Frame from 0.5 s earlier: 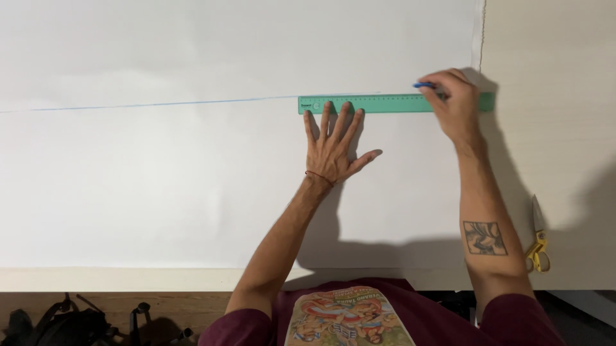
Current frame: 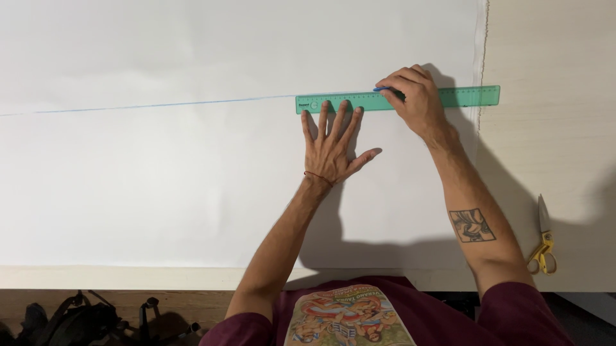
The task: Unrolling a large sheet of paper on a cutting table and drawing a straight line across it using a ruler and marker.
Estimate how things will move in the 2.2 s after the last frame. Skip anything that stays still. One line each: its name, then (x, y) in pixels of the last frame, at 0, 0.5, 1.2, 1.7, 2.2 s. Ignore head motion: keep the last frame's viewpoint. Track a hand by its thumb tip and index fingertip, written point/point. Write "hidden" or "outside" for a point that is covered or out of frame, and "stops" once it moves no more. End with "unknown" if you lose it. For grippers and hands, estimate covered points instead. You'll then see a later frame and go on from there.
green plastic ruler: (397, 100) (396, 99) (389, 99) (380, 123) (310, 184)
blue marker: (384, 89) (388, 82) (436, 82) (535, 102) (415, 178)
left hand: (379, 153)/(359, 109) (378, 151)/(358, 108) (375, 151)/(356, 107) (360, 167)/(345, 131) (294, 213)/(281, 191)
right hand: (381, 90)/(377, 86) (385, 82)/(382, 78) (449, 85)/(431, 85) (531, 104)/(531, 99) (414, 180)/(407, 176)

